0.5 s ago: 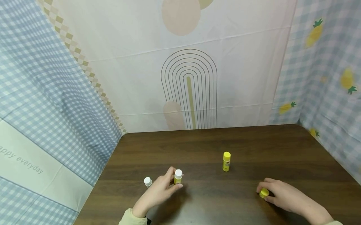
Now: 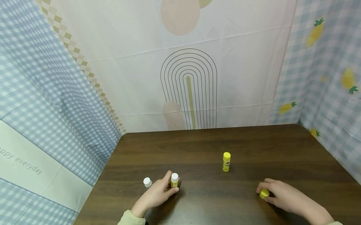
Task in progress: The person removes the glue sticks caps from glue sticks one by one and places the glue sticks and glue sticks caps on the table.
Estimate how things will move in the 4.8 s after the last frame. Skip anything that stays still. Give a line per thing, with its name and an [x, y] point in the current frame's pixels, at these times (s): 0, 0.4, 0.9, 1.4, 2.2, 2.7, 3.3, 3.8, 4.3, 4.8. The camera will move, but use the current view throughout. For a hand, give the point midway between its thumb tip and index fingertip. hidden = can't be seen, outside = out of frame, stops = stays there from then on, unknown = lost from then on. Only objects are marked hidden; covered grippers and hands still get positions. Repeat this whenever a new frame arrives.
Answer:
left hand: [177, 185] [176, 186] [175, 186] [175, 184] [173, 187] [171, 198] [180, 194] [202, 175] [221, 158] [229, 161]
right hand: [261, 198] [261, 198] [261, 198] [261, 198] [261, 198] [259, 196] [256, 185] [257, 188] [257, 189] [258, 191]

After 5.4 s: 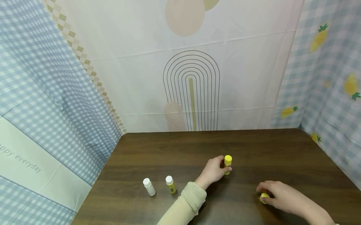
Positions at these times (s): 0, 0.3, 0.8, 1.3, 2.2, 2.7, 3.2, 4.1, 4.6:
yellow glue stick: [227, 167] [226, 167] [212, 143] [208, 141] [208, 144] [214, 149] [219, 155] [220, 167] [218, 170]
yellow glue stick cap: [228, 159] [227, 158] [216, 138] [215, 137] [217, 144] [223, 149] [229, 156] [230, 168] [227, 172]
left hand: [230, 166] [229, 164] [217, 142] [213, 140] [210, 143] [216, 148] [221, 154] [222, 166] [219, 170]
right hand: [259, 197] [259, 197] [259, 198] [258, 199] [258, 199] [240, 165] [228, 156] [228, 170] [225, 173]

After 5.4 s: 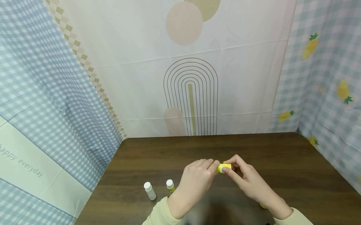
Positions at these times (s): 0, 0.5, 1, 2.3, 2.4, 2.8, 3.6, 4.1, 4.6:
yellow glue stick: [218, 168] [218, 170] [217, 171] stops
yellow glue stick cap: [227, 167] [227, 169] [228, 170] [229, 173] [228, 175] [229, 174] stops
left hand: [218, 167] [219, 170] [220, 173] [218, 174] [218, 175] [219, 173] [218, 173] [216, 178] [216, 174]
right hand: [225, 168] [226, 171] [226, 171] [226, 175] [225, 176] [226, 175] [224, 173] [223, 178] [224, 172]

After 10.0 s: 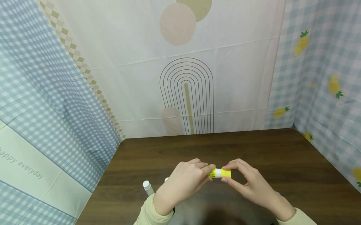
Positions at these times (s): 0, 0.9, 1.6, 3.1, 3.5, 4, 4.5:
yellow glue stick: [213, 173] [213, 173] [209, 171] [198, 179] [199, 183] [197, 183] [195, 185]
yellow glue stick cap: [226, 173] [230, 171] [239, 181] [243, 193] stops
left hand: [214, 174] [211, 174] [209, 172] [203, 180] [203, 182] [200, 182] [199, 184]
right hand: [223, 175] [227, 173] [237, 184] [240, 196] stops

